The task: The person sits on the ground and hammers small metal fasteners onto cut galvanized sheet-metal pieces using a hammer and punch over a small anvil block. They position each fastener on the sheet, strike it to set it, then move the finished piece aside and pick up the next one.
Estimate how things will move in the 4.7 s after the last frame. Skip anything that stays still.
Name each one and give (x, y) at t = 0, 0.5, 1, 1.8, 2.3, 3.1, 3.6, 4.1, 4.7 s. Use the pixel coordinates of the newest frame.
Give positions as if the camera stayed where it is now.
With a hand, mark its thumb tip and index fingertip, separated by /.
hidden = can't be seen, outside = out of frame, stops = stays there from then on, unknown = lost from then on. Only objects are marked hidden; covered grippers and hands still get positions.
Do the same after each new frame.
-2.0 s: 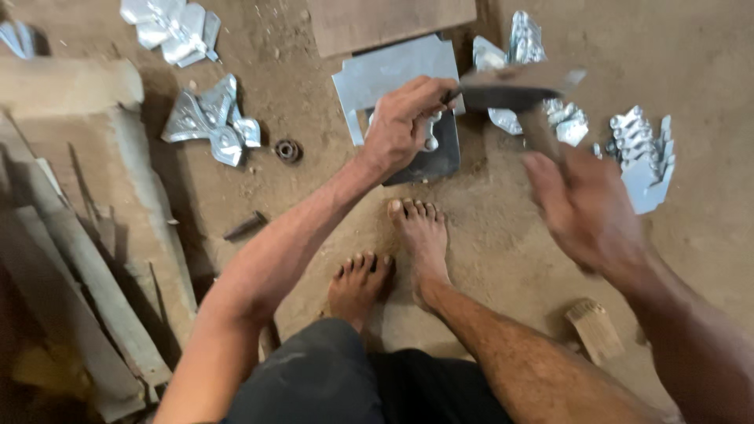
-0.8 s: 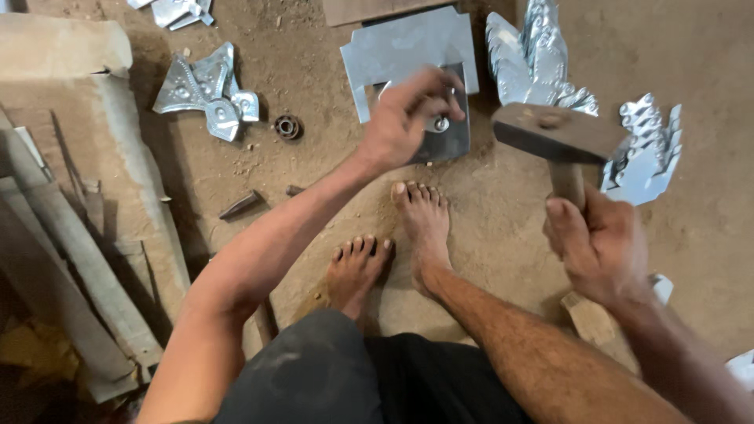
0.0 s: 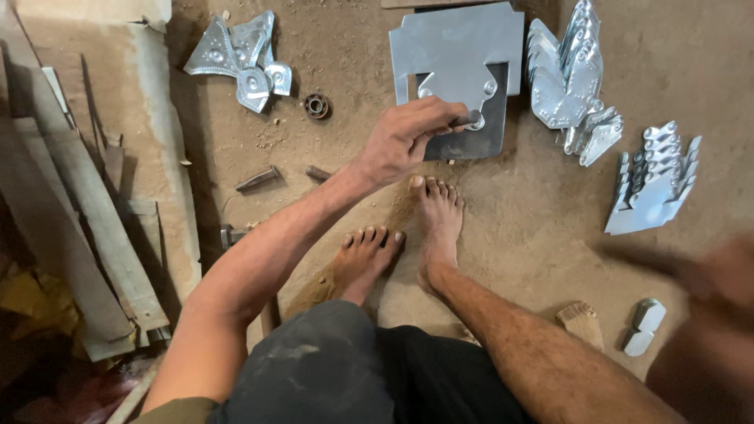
wooden-handled hammer: (677, 269) (519, 188) (650, 268) (519, 243) (519, 243) (519, 243) (519, 243) (519, 243) (497, 238)
steel punch: (464, 119) (431, 59) (444, 79) (416, 79) outside outside outside (355, 68) (487, 60)
notched galvanized sheet cutout: (457, 61) (457, 61) (457, 61) (457, 61) outside outside outside hidden hidden
notched galvanized sheet cutout: (650, 203) (650, 203) (650, 203) (650, 203) (650, 203) (650, 203) (658, 191) (487, 81) (474, 72)
left hand: (435, 127)/(461, 115) (417, 79)/(436, 68) (422, 91)/(447, 70) (398, 94)/(402, 83) outside outside outside (400, 89)/(370, 84) (484, 74)/(506, 55)
right hand: (415, 198)/(416, 179) (509, 218)/(510, 237) (554, 199)/(560, 220) (568, 214)/(587, 210) (627, 184)/(655, 143) (626, 197)/(648, 160) (666, 219)/(663, 196) (478, 159)/(471, 141) (488, 241)/(505, 232)

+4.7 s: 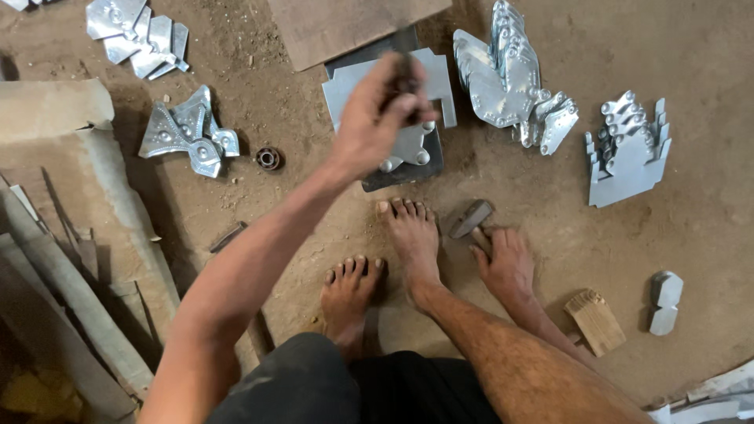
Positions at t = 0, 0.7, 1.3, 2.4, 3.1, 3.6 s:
wooden-handled hammer: (483, 241) (651, 251) (527, 208) (512, 223) (594, 223) (488, 192)
steel punch: (406, 85) (447, 108) (432, 122) (383, 109) (409, 154) (372, 104)
left hand: (408, 97)/(422, 76) (428, 118)/(450, 99) (420, 142)/(438, 128) (383, 135)/(398, 119) (382, 166)/(402, 149) (365, 125)/(376, 108)
right hand: (476, 246)/(491, 233) (548, 193)/(549, 202) (519, 228)/(515, 244) (505, 249)/(514, 269) (390, 215)/(392, 206) (482, 222)/(490, 241)

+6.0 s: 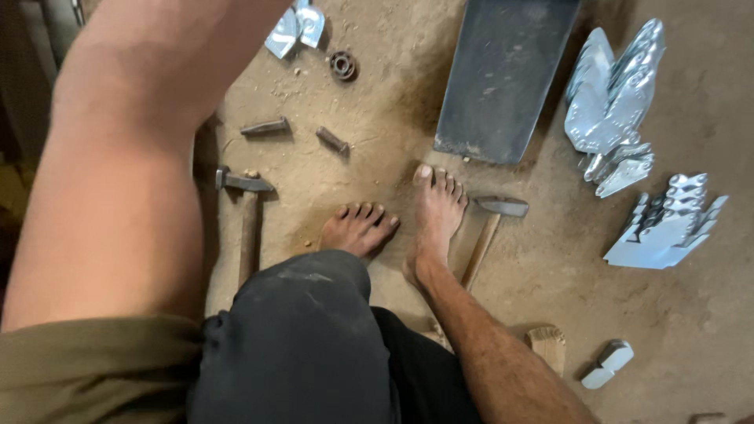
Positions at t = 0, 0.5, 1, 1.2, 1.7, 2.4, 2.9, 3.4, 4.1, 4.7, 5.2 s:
wooden-handled hammer: (484, 239) (484, 239) (484, 239) (484, 239) (484, 239) (484, 239) (504, 233) (669, 238) (628, 219) (588, 238) (596, 235)
steel punch: hidden (479, 219) (452, 198) (447, 194) (404, 77) (406, 16) (561, 74) (563, 100) (564, 87) (535, 137) (541, 127)
notched galvanized sheet cutout: (660, 239) (660, 239) (660, 239) (673, 247) (667, 195) (522, 66) stops
right hand: (424, 196)/(426, 183) (430, 210)/(423, 197) (417, 202)/(414, 203) (418, 203)/(425, 184) (467, 179)/(470, 159) (501, 188)/(506, 175) (493, 242)/(502, 248) (618, 227)/(612, 213) (596, 222)/(590, 240) (547, 244)/(543, 245) (565, 248)/(566, 253)

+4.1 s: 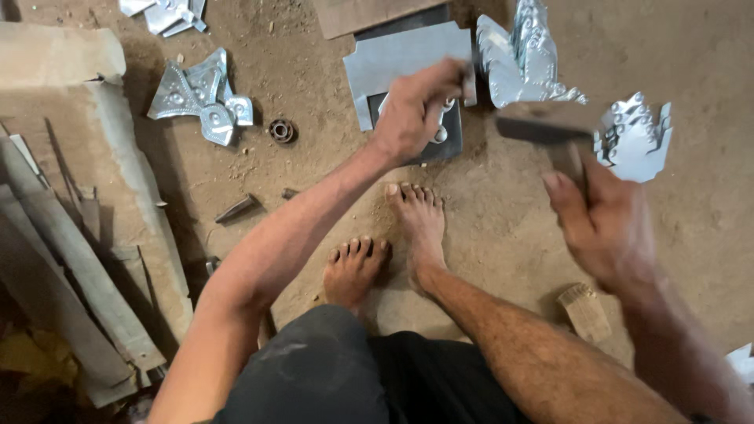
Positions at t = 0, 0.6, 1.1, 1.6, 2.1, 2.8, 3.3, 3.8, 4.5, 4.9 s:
wooden-handled hammer: (565, 163) (538, 192) (526, 194) (478, 203) (619, 260) (354, 203) (485, 232) (496, 214) (587, 221) (587, 221)
steel punch: (462, 77) (460, 125) (460, 116) (423, 130) (430, 132) (398, 91) (412, 97) (359, 92) outside outside
notched galvanized sheet cutout: (403, 71) (403, 71) (403, 71) (403, 71) (403, 71) (403, 71) (403, 71) (403, 71) outside outside
left hand: (445, 85)/(467, 61) (434, 137)/(463, 114) (436, 127)/(460, 107) (400, 144)/(426, 123) (403, 146)/(428, 124) (387, 104)/(402, 87) (391, 110)/(413, 88) (346, 112)/(351, 81) outside outside
right hand: (544, 176)/(550, 193) (514, 212)/(513, 214) (529, 209)/(534, 213) (502, 222)/(507, 238) (410, 217)/(401, 185) (489, 203)/(492, 223) (423, 196)/(416, 175) (504, 234)/(512, 232) (613, 159)/(622, 134) (653, 157)/(644, 147)

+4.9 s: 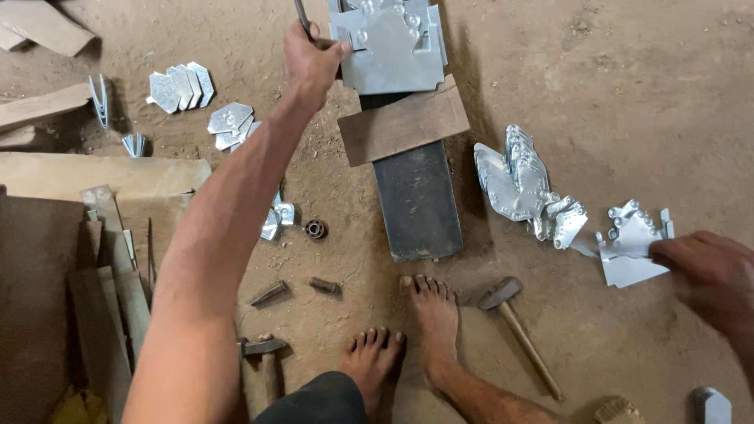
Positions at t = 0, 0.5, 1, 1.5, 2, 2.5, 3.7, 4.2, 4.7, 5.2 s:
wooden-handled hammer: (516, 326) (516, 326) (513, 309) (511, 302) (554, 251) (518, 294) (499, 292) (616, 338) (498, 282) (562, 325)
steel punch: (304, 21) (374, 96) (444, 171) (462, 207) (466, 212) (451, 226) (412, 232) (419, 238) (385, 198) (401, 214)
notched galvanized sheet cutout: (630, 250) (422, 198) stops
left hand: (348, 39)/(319, 25) (336, 40)/(314, 25) (440, 194)/(451, 180) (446, 213)/(468, 200) (449, 214)/(467, 204) (440, 234)/(455, 219) (408, 240)/(422, 229) (409, 244)/(425, 231) (395, 209)/(403, 198) (398, 217)/(411, 203)
right hand: (659, 260)/(647, 250) (431, 252)/(419, 237) (479, 278)/(477, 266) (517, 322)/(525, 327) (540, 278)/(548, 287) (525, 318)/(528, 335) (511, 313)/(515, 335) (419, 298)/(419, 286) (516, 316)/(523, 336) (410, 294)/(407, 265)

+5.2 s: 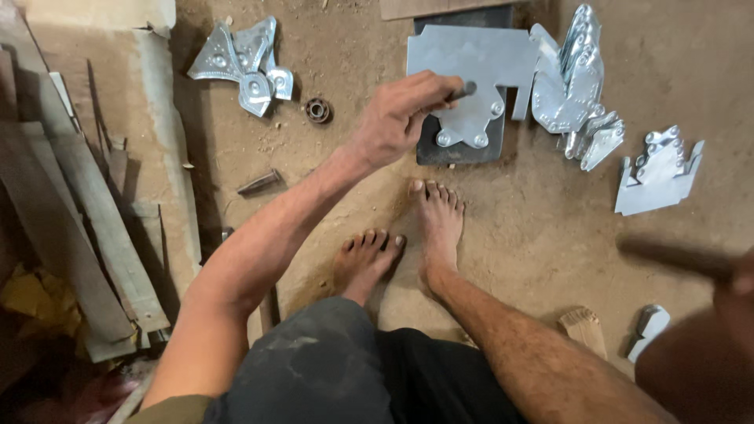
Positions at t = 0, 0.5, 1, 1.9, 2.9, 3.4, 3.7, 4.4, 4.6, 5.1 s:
wooden-handled hammer: (689, 259) (585, 274) (533, 242) (535, 240) (534, 242) (548, 229) (537, 214) (528, 145) (664, 280) (538, 229)
steel punch: (458, 93) (441, 90) (384, 152) (384, 152) (321, 114) (423, 61) (439, 79) (453, 97) (454, 93) (402, 42)
left hand: (433, 101)/(459, 84) (404, 75)/(428, 65) (340, 67)/(330, 71) (401, 177)/(362, 141) (328, 117)/(330, 110) (435, 74)/(449, 43) (435, 85)/(449, 69) (448, 105)/(455, 90) (445, 105)/(457, 84) (414, 52)/(415, 40)
right hand: (422, 197)/(424, 164) (561, 280)/(558, 299) (518, 249)/(528, 266) (520, 247)/(527, 260) (518, 249)/(526, 266) (530, 243)/(537, 261) (522, 232)/(532, 252) (535, 191)/(541, 208) (576, 202)/(587, 213) (534, 254)/(546, 255)

